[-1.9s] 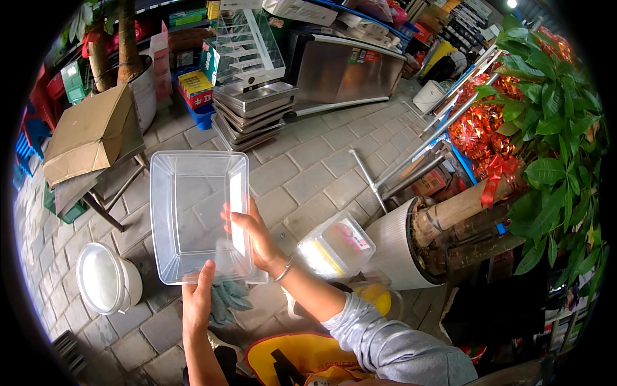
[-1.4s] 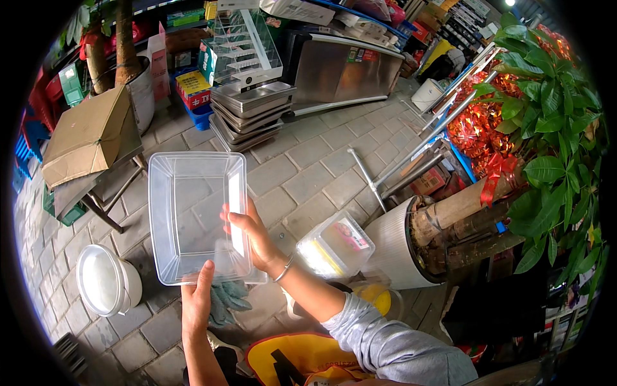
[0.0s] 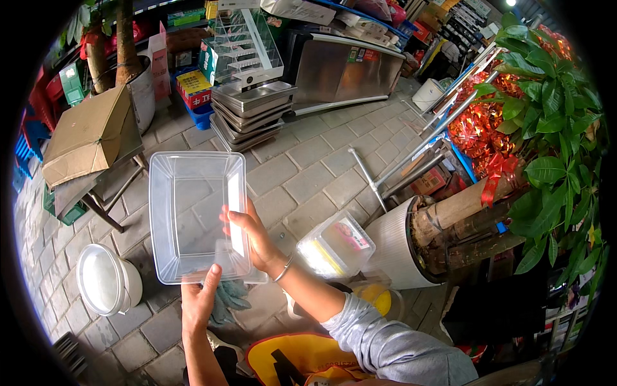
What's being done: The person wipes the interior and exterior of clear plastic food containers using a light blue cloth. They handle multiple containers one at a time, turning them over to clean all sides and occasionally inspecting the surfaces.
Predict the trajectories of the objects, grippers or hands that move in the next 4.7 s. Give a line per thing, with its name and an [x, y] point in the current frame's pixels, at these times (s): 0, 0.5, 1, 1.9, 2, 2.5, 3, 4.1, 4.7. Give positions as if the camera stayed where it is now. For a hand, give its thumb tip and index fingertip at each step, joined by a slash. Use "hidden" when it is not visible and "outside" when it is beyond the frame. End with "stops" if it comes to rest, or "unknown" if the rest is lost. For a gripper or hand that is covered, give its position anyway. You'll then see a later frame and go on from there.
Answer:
clear plastic container with orange and yellow label: [199, 216] [188, 228] [180, 234] [192, 251] [198, 258] [204, 256] [201, 257] [200, 200] [206, 209]
light blue cloth: [228, 300] [163, 310] [169, 303] [163, 256] [164, 263] [157, 272] [154, 279] [185, 295] [167, 223]
left hand: [213, 266]/[213, 261] [176, 276]/[172, 286] [143, 263]/[153, 279] [149, 245]/[146, 236] [187, 244]/[174, 233] [181, 256]/[176, 235] [179, 255]/[172, 230] [165, 263]/[158, 252] [191, 236]/[185, 213]
right hand: [232, 215]/[232, 195] [249, 208]/[247, 177] [236, 241]/[230, 233] [220, 238]/[228, 250] [217, 243]/[226, 254] [237, 227]/[244, 251] [232, 224]/[239, 252] [236, 204]/[227, 204] [226, 258]/[210, 222]

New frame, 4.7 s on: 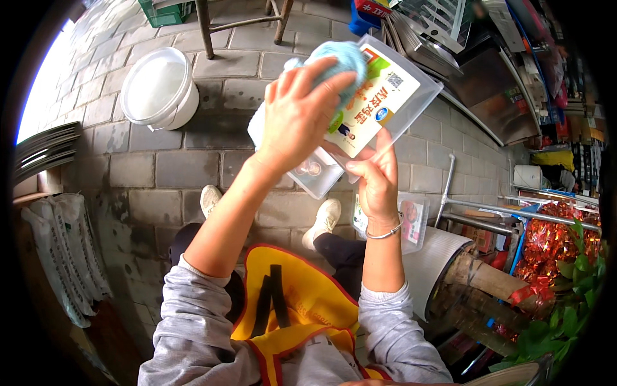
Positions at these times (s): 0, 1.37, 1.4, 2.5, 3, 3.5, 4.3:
clear plastic container with orange and yellow label: [376, 101] [358, 90] [358, 97] [331, 123] [359, 106] [385, 93] [315, 156]
light blue cloth: [323, 77] [293, 125] [306, 101] [318, 79] [311, 123] [264, 109] [262, 99]
left hand: [337, 110]/[357, 86] [348, 137]/[380, 111] [334, 121]/[363, 92] [319, 105]/[329, 71] [341, 168]/[367, 156] [261, 84]/[271, 68] [252, 98]/[261, 77]
right hand: [355, 160]/[363, 115] [347, 170]/[348, 127] [346, 172]/[347, 127] [321, 153]/[313, 135] [391, 130]/[362, 126] [433, 139]/[406, 120] [406, 149]/[397, 176]

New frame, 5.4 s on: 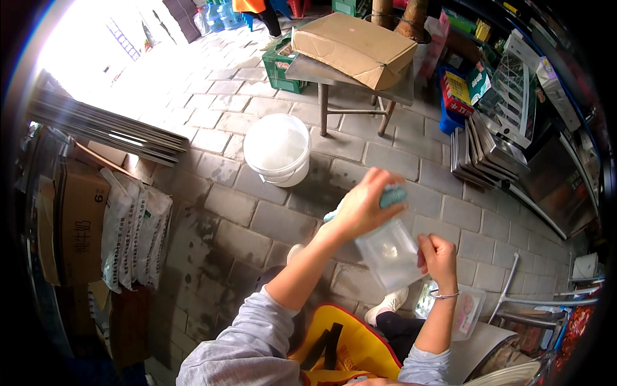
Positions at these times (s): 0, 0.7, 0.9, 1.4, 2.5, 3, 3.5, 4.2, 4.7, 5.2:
clear plastic container with orange and yellow label: [390, 251] [400, 242] [418, 212] [437, 193] [427, 206] [420, 208] [420, 205] [427, 211] [430, 215] [420, 239]
light blue cloth: [386, 198] [381, 196] [390, 215] [365, 200] [368, 195] [385, 205] [385, 208] [401, 226] [388, 208] [405, 197]
left hand: [403, 210]/[398, 187] [410, 218]/[420, 199] [418, 248]/[428, 236] [379, 204]/[383, 194] [357, 163]/[366, 159] [385, 179]/[390, 178] [386, 181]/[391, 181] [409, 205]/[412, 205] [387, 181]/[384, 176] [409, 210]/[416, 200]
right hand: [422, 238]/[423, 256] [438, 220]/[417, 236] [457, 218]/[436, 227] [481, 217]/[461, 233] [468, 235]/[453, 253] [445, 230]/[442, 231] [455, 222]/[453, 211] [471, 216]/[459, 232] [469, 218]/[462, 231] [467, 230]/[461, 255]

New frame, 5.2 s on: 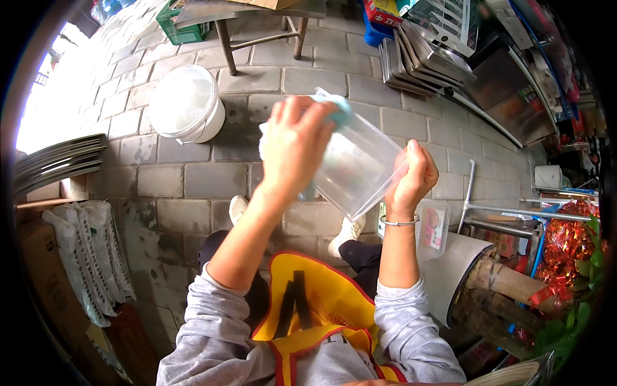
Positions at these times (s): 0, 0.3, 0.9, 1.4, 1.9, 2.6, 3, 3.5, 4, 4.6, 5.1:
clear plastic container with orange and yellow label: [355, 162] [328, 142] [363, 176] [349, 169] [405, 170] [394, 203] [384, 185] [387, 144] [391, 140] [433, 230] [420, 223]
light blue cloth: [323, 116] [309, 163] [290, 155] [328, 147] [276, 139] [286, 182] [278, 183] [281, 154] [334, 158] [346, 169] [347, 170]
left hand: [331, 130]/[337, 116] [376, 173]/[386, 160] [324, 135]/[326, 117] [339, 151]/[330, 134] [288, 105]/[267, 94] [308, 118]/[313, 144] [308, 162]/[307, 154] [304, 149]/[298, 129] [353, 160]/[353, 150] [369, 145]/[361, 139] [360, 144]/[346, 137]
right hand: [412, 141]/[411, 172] [405, 136]/[400, 161] [442, 144]/[437, 170] [361, 147]/[378, 133] [459, 169]/[454, 171] [473, 168]/[455, 175] [477, 180]/[443, 138] [476, 164]/[437, 114] [420, 178]/[428, 155] [433, 257]/[437, 257] [441, 241]/[443, 241]

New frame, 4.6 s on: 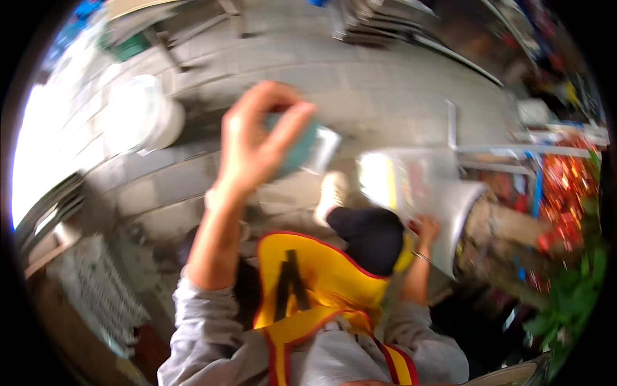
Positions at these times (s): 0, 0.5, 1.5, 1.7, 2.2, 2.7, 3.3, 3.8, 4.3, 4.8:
clear plastic container with orange and yellow label: [419, 188] [405, 184] stops
light blue cloth: [294, 143] [295, 144] [264, 135] [286, 132] [292, 136] [290, 127] [250, 129] [284, 137] [269, 143] [268, 145]
left hand: [315, 111]/[305, 106] [303, 112]/[287, 108] [246, 86]/[253, 85] [289, 102]/[295, 76] [238, 168]/[368, 234] [297, 124]/[296, 88] [313, 128]/[307, 121] [321, 140]/[317, 130] stops
right hand: [424, 217]/[429, 216] [431, 198]/[434, 198] [272, 127]/[266, 109] [292, 119]/[264, 118] [321, 118]/[296, 114] [289, 122]/[268, 118] [266, 135]/[250, 128] [281, 136]/[262, 134] [283, 140]/[265, 138] [283, 139]/[265, 140]

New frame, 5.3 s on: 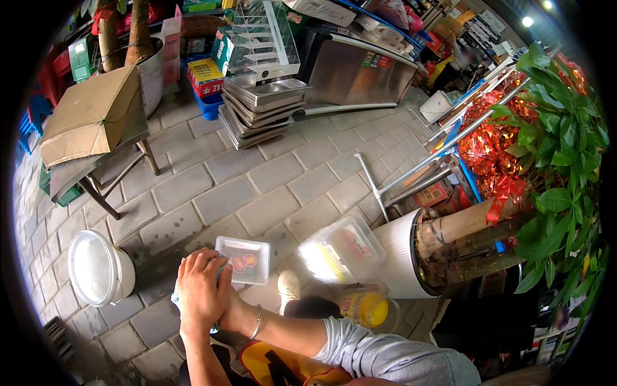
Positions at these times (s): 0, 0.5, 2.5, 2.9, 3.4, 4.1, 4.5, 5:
light blue cloth: [198, 287] [213, 263] [168, 272] [142, 278] [143, 274] stops
clear plastic container with green label: [242, 261] [242, 261] [267, 251] [237, 211] [208, 171] [221, 173] [211, 213] [162, 232]
left hand: [226, 270]/[223, 262] [217, 271]/[203, 245] [138, 270]/[153, 253] [114, 279]/[124, 260] [116, 276]/[127, 252] [113, 275]/[121, 256] [115, 274]/[124, 256] [107, 268]/[119, 244]
right hand: [206, 272]/[192, 280] [202, 270]/[193, 271] [277, 258]/[277, 254] [269, 223]/[273, 207] [253, 185]/[253, 187] [253, 189]/[257, 189] [249, 226]/[264, 230] [201, 281]/[213, 283]

